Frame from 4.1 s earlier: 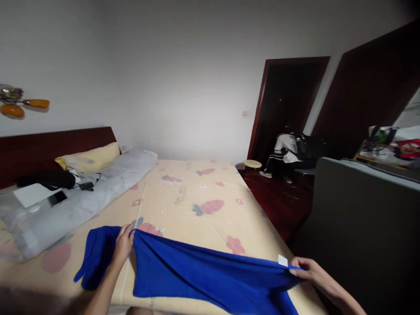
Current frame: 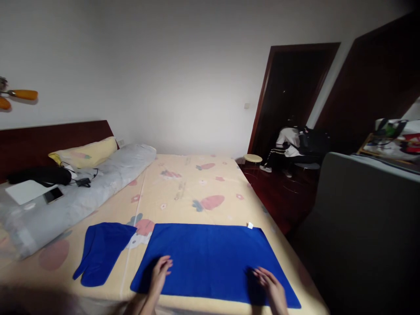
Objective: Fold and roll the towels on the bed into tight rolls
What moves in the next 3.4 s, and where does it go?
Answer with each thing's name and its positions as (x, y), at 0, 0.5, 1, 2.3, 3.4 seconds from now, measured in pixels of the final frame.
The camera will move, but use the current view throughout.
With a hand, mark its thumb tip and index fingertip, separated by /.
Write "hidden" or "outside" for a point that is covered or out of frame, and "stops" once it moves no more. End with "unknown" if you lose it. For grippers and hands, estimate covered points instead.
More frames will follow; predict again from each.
left hand: (167, 261)/(169, 258) (176, 267)/(186, 256) (122, 278)/(127, 274) (186, 272)/(189, 253) (202, 250)/(205, 238)
right hand: (262, 272)/(259, 269) (231, 274)/(226, 265) (297, 294)/(291, 290) (238, 274)/(237, 256) (204, 251)/(201, 238)

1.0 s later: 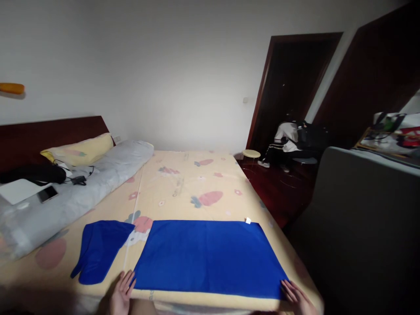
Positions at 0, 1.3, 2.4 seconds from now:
left hand: (121, 276)/(125, 271) (185, 268)/(187, 249) (201, 246)/(203, 234)
right hand: (293, 286)/(288, 282) (236, 268)/(235, 251) (203, 246)/(200, 234)

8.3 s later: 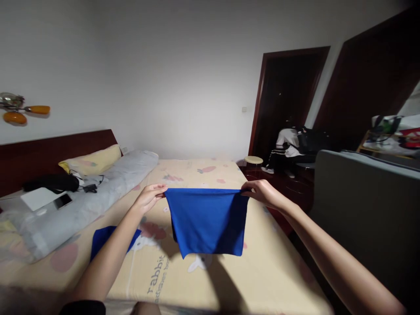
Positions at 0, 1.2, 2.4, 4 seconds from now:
blue towel with white tag: (207, 220) (205, 222) (203, 218) (202, 242)
left hand: (169, 189)/(167, 188) (165, 192)/(161, 200) (167, 192)/(163, 189) unknown
right hand: (240, 192)/(240, 193) (240, 193)/(248, 202) (240, 190)/(241, 190) (233, 262)/(236, 270)

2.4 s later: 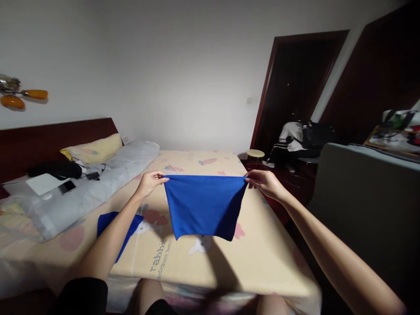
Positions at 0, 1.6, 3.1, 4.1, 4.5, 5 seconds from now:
blue towel with white tag: (205, 206) (202, 228) (203, 245) stops
right hand: (243, 179)/(243, 180) (231, 247)/(233, 254) (223, 281)/(224, 263) (222, 265)/(221, 251) (205, 262)/(203, 249) (206, 263)/(203, 249)

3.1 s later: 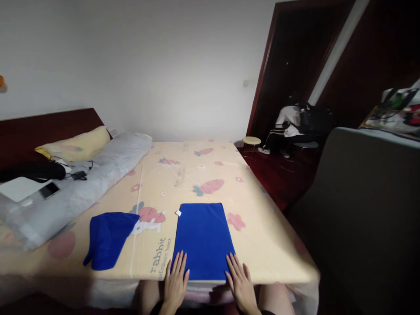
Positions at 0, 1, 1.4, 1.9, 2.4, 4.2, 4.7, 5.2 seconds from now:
left hand: (185, 270)/(186, 255) (185, 259)/(183, 245) (199, 254)/(201, 240) (199, 254)/(201, 240) (199, 250)/(202, 236) unknown
right hand: (225, 274)/(226, 256) (223, 258)/(222, 244) (207, 257)/(203, 244) (207, 258)/(203, 244) (205, 252)/(199, 237) (224, 257)/(221, 245) (240, 281)/(231, 266) (240, 279)/(233, 272)

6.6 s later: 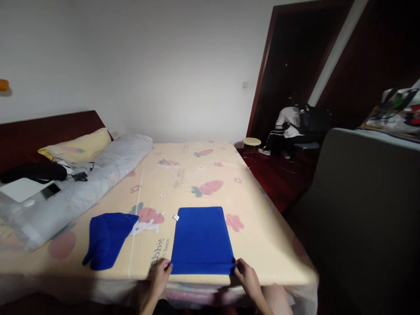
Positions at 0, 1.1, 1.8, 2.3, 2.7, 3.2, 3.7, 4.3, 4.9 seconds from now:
right hand: (235, 267)/(236, 269) (210, 267)/(208, 261) (236, 280)/(228, 265) (233, 256)/(229, 252) (230, 256)/(225, 252) (210, 253)/(205, 247) (234, 264)/(226, 253) (234, 263)/(230, 262) (215, 262)/(211, 259)

